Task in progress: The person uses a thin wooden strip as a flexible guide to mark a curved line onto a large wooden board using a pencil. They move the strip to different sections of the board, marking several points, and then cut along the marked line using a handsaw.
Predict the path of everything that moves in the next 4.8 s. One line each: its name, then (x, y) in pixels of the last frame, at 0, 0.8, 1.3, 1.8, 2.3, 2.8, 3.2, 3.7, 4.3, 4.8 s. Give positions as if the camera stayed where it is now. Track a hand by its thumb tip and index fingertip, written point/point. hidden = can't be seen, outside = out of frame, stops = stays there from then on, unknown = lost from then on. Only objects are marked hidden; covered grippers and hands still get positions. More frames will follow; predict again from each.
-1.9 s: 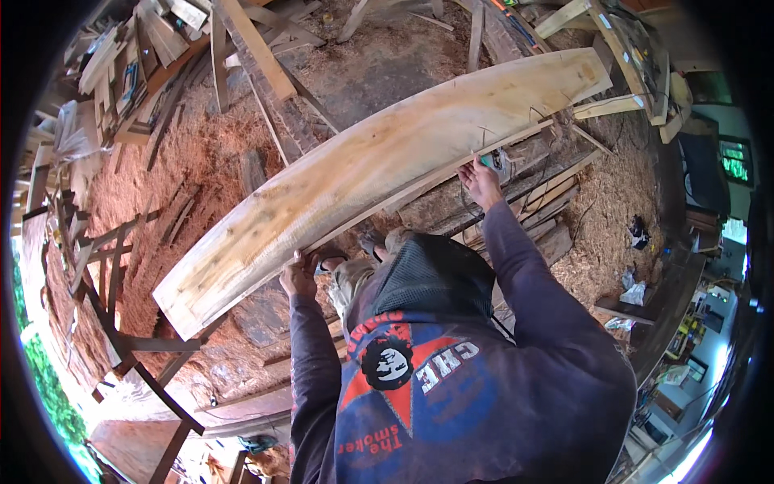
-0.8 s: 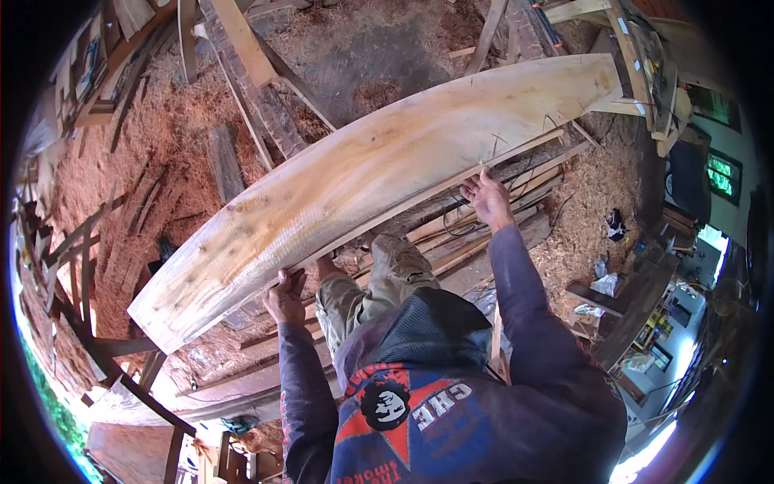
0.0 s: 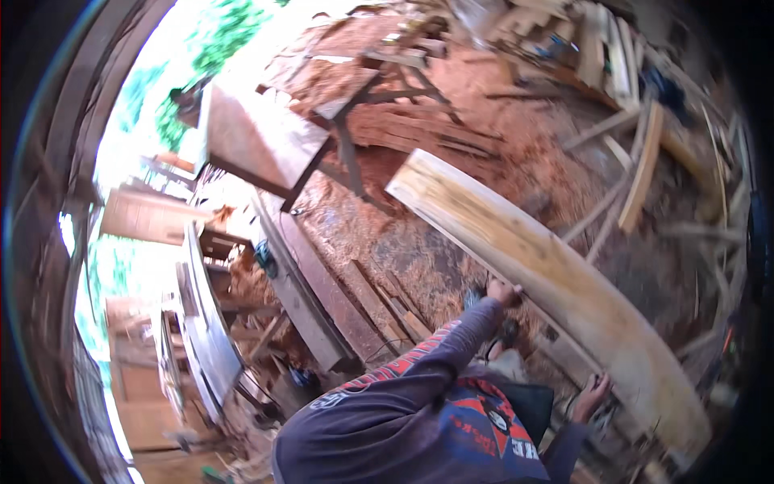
thin wooden strip: (538, 312) (509, 282) (513, 279) (522, 275) (509, 280) (591, 365) (594, 368) (587, 362) stops
left hand: (524, 285)/(522, 286) (437, 220)/(433, 216) (445, 215)/(432, 212) (447, 209)/(436, 210) (443, 219)/(427, 222) (570, 344)/(578, 333) (569, 342)/(578, 329) (569, 347)/(575, 331) stops
right hand: (595, 381)/(607, 376) (592, 359)/(598, 344) (602, 363)/(611, 345) (606, 363)/(610, 349) (589, 358)/(595, 347) (581, 358)/(587, 350) (616, 394)/(617, 395) (613, 396)/(616, 398) stops

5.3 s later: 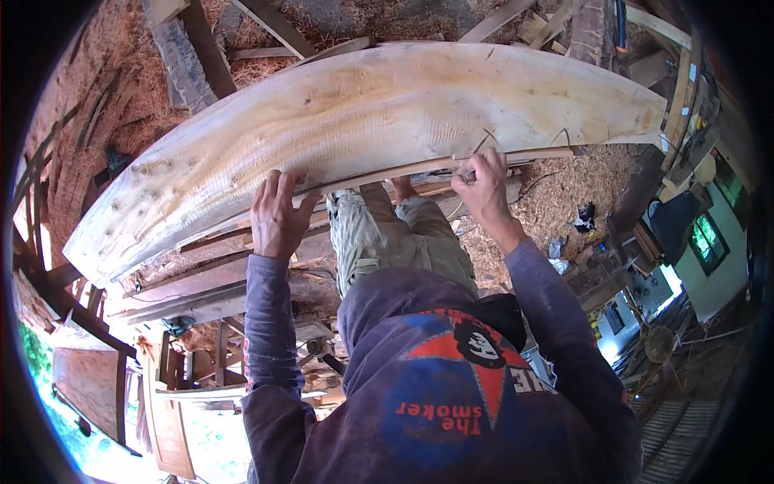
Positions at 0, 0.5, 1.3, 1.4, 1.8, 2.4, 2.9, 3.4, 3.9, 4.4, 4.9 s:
thin wooden strip: (369, 178) (374, 177) (365, 179) (366, 180) (362, 180) (365, 177) (400, 166) (556, 162) (609, 100) (621, 105) (641, 120)
handsaw: hidden hidden hidden hidden hidden hidden hidden hidden (707, 184) (707, 184) (706, 158)
left hand: (315, 196)/(300, 178) (313, 198)/(299, 182) (316, 197)/(301, 177) (316, 198)/(301, 178) (315, 198)/(301, 178) (314, 195)/(300, 176) (306, 194)/(298, 184) (448, 172)/(453, 169) (583, 96)/(584, 90) (613, 107)/(618, 95) (639, 128)/(643, 123)
right hand: (460, 173)/(468, 169) (461, 167)/(473, 167) (462, 165)/(472, 163) (461, 165)/(472, 164) (462, 165)/(472, 164) (458, 165)/(468, 163) (500, 160)/(506, 150) (599, 190)/(613, 185) (536, 277)/(539, 276) (567, 258)/(570, 256) (685, 168)/(693, 165)

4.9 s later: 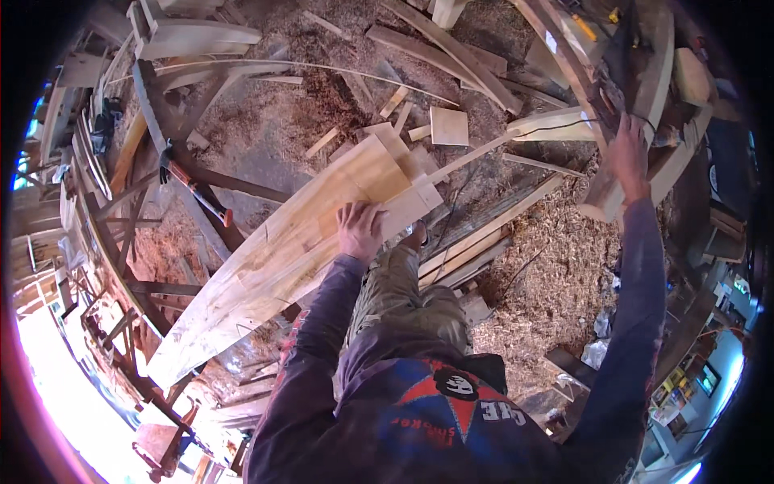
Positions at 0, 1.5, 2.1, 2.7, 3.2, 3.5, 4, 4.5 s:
thin wooden strip: (369, 209) (364, 207) (393, 189) (394, 188) (381, 204) (432, 150) (404, 165) (406, 165)
handsaw: (614, 79) (702, 237) (513, 260) (533, 308) (548, 298) (562, 330) (554, 295) (542, 275)
left hand: (382, 218)/(380, 205) (389, 200)/(384, 190) (435, 171)/(427, 168) (436, 164)/(422, 167) (424, 167)/(419, 161) (454, 165)/(447, 161) (407, 160)/(398, 159) (411, 164)/(401, 170)
right hand: (615, 141)/(624, 118) (654, 273)/(648, 276) (527, 318)/(531, 317) (533, 355)/(538, 350) (516, 340)/(515, 321) (511, 359)/(515, 340) (510, 339)/(513, 319) (503, 323)/(504, 307)

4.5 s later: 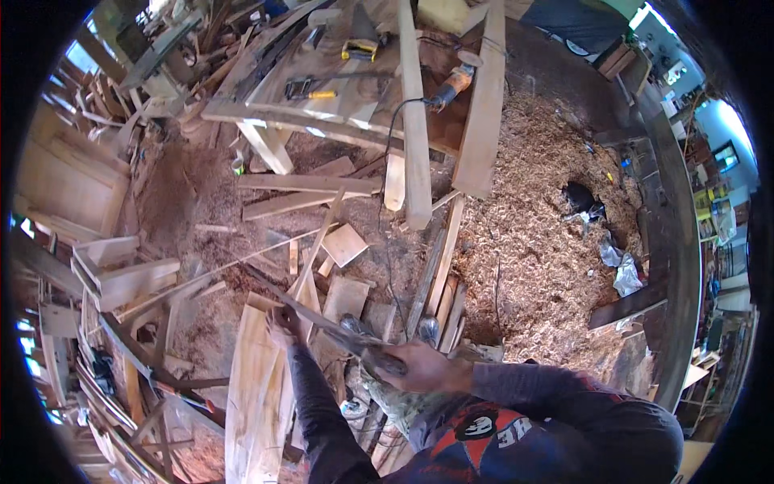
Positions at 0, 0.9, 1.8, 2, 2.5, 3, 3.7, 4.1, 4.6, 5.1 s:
thin wooden strip: (288, 309) (284, 329) (286, 327) (286, 326) (283, 324) (281, 320) (281, 332) (281, 326) stops
handsaw: (329, 327) (349, 332) (352, 336) (320, 317) (306, 314) (307, 311) (360, 343) (301, 310) (314, 309) (352, 329)
left hand: (290, 305)/(288, 314) (301, 316)/(290, 306) (295, 314)/(287, 309) (297, 315)/(288, 308) (295, 312)/(285, 306) (293, 312)/(286, 306) (288, 320)/(283, 313) (289, 315)/(282, 309) stops
right hand: (388, 374)/(386, 360) (398, 373)/(399, 364) (423, 383)/(410, 365) (387, 365)/(380, 349) (367, 355)/(365, 346) (369, 353)/(362, 336) (437, 387)/(427, 375) (360, 351)/(359, 341) (365, 355)/(361, 341) (402, 366)/(390, 344)

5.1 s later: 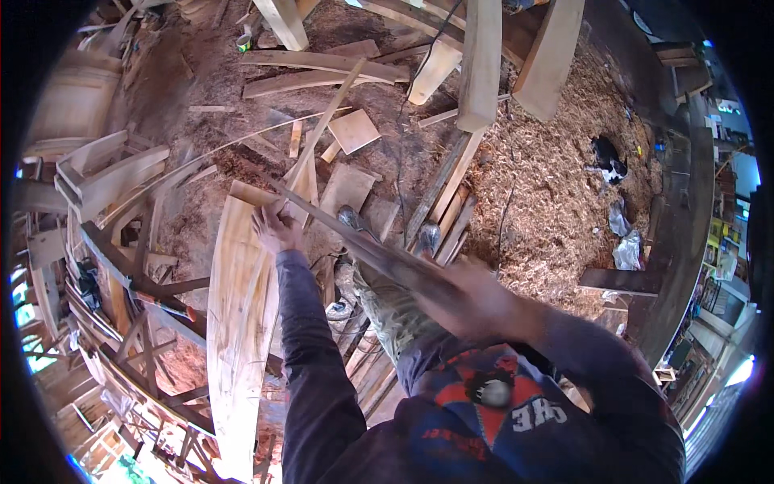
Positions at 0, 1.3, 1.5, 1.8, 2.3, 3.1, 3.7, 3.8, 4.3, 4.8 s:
thin wooden strip: (271, 226) (267, 236) (263, 242) (260, 276) (251, 297) (271, 429) (313, 453) (311, 461) (270, 462) (263, 463)
handsaw: (369, 248) (356, 252) (447, 306) (327, 228) (504, 188) outside hidden hidden hidden hidden
left hand: (282, 213)/(275, 206) (277, 216)/(274, 211) (272, 225)/(269, 217) (280, 208)/(274, 209) (283, 212)/(278, 204) (336, 305)/(329, 302) (339, 374)/(332, 369) (329, 387)/(323, 382) (274, 439)/(270, 433) (272, 435)/(271, 432)
right hand: (426, 304)/(413, 273) (422, 304)/(410, 283) (546, 380)/(534, 363) (382, 267)/(384, 259) (545, 264)/(563, 257) (416, 3)/outside (305, 23)/(301, 7) (254, 126)/(243, 112) (277, 431)/(267, 428) (271, 439)/(268, 433)

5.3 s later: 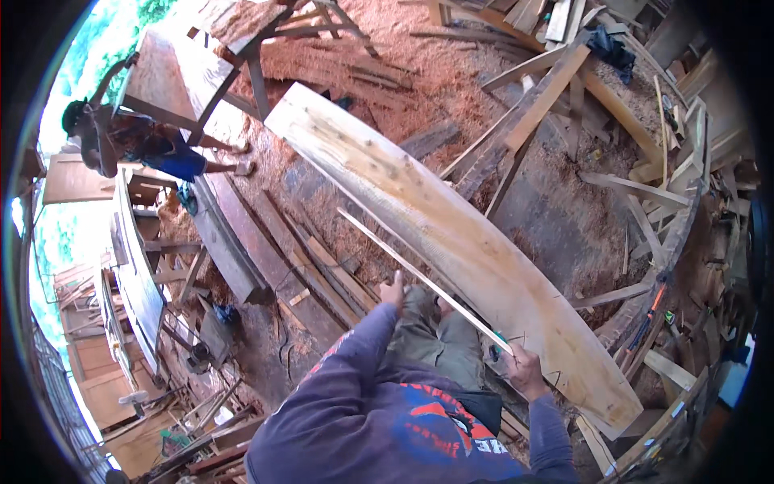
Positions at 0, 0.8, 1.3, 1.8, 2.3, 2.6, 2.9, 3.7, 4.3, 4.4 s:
thin wooden strip: (429, 284) (389, 233) (375, 217) (409, 253) (409, 253) (408, 250) (404, 247) (406, 251) (402, 241) (393, 232)
left hand: (408, 274)/(404, 277) (351, 197)/(351, 201) (336, 179)/(338, 185) (326, 176)/(329, 176) (321, 174)/(327, 173) (322, 173)/(326, 173) (323, 171)/(326, 174) (325, 176)/(327, 178) (327, 166)/(331, 164) (313, 159)/(317, 157)
right hand: (509, 356)/(510, 350) (517, 368)/(525, 359) (505, 345)/(511, 342) (494, 340)/(501, 343) (489, 329)/(488, 325) (492, 329)/(489, 324) (491, 328)/(488, 326) (501, 334)/(495, 336) (511, 340)/(508, 333) (511, 337)/(508, 331)

